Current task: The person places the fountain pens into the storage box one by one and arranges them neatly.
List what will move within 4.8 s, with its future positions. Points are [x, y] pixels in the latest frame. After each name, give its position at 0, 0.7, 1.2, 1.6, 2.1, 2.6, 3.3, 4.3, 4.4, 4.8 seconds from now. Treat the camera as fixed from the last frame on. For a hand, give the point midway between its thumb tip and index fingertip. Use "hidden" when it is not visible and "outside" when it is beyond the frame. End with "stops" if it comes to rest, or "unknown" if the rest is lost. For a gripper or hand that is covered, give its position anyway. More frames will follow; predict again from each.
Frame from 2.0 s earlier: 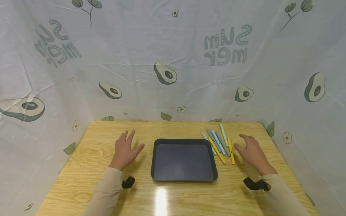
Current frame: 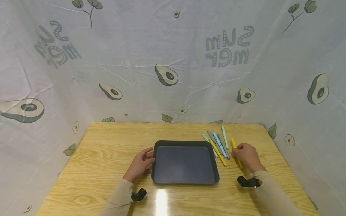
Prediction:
yellow fountain pen: [237, 153] [241, 150] [234, 150] [228, 148] [214, 151] [197, 153] [179, 157] [163, 162] stops
right hand: [239, 150] [241, 146] [236, 146] [231, 142] [218, 141] [199, 143] [181, 148] [166, 154] stops

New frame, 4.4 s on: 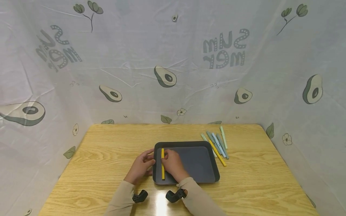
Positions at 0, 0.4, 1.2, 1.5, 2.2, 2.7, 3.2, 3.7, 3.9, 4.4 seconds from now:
gray-green fountain pen: [223, 146] [223, 146] [223, 146] [223, 146] [223, 146] [223, 146] [225, 149] [232, 156] stops
right hand: [166, 155] [166, 157] [203, 146] [226, 145] [232, 151] [230, 152] [233, 156] [237, 155] [233, 152] [234, 154]

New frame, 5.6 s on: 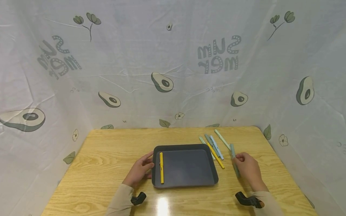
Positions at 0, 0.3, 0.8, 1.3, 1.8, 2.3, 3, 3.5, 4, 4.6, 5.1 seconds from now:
gray-green fountain pen: [235, 160] [233, 158] [230, 157] [224, 157] [218, 157] [209, 158] [202, 159] [192, 158] [184, 161] [174, 164] [171, 166]
right hand: [238, 158] [236, 155] [232, 154] [227, 153] [221, 152] [212, 153] [203, 155] [194, 154] [186, 156] [176, 159] [173, 161]

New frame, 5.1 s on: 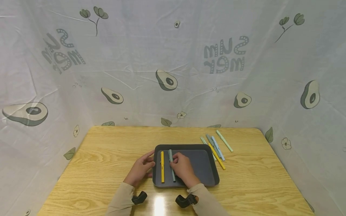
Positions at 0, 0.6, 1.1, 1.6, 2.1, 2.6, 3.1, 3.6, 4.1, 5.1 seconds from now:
pale mint fountain pen: [224, 140] [224, 140] [224, 140] [224, 140] [224, 140] [225, 141] [225, 142] [227, 146] [229, 153] [229, 157]
right hand: [174, 161] [173, 161] [176, 161] [212, 149] [236, 148] [234, 149] [234, 152] [238, 158] [241, 166] [231, 156]

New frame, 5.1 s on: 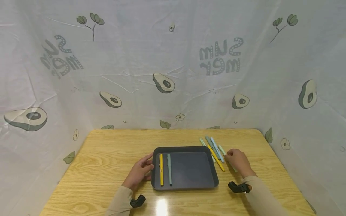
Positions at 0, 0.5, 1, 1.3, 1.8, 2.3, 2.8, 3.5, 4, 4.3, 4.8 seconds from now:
pale mint fountain pen: [228, 158] [228, 158] [227, 158] [228, 158] [231, 159] [232, 157] [228, 154] [223, 154] [216, 157] [206, 159] [195, 161]
right hand: [230, 158] [228, 156] [228, 155] [229, 155] [232, 156] [234, 152] [230, 151] [226, 147] [218, 149] [208, 151] [197, 153]

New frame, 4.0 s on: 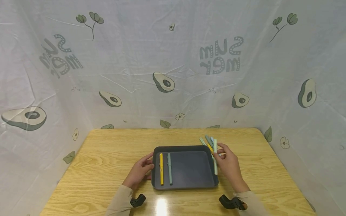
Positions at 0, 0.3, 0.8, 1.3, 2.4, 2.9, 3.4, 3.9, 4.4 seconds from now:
pale mint fountain pen: [216, 157] [206, 159] [195, 161] [187, 162] [178, 167] stops
right hand: [218, 148] [208, 150] [197, 153] [189, 154] [180, 160] [180, 160] [183, 158] [220, 149] [224, 154]

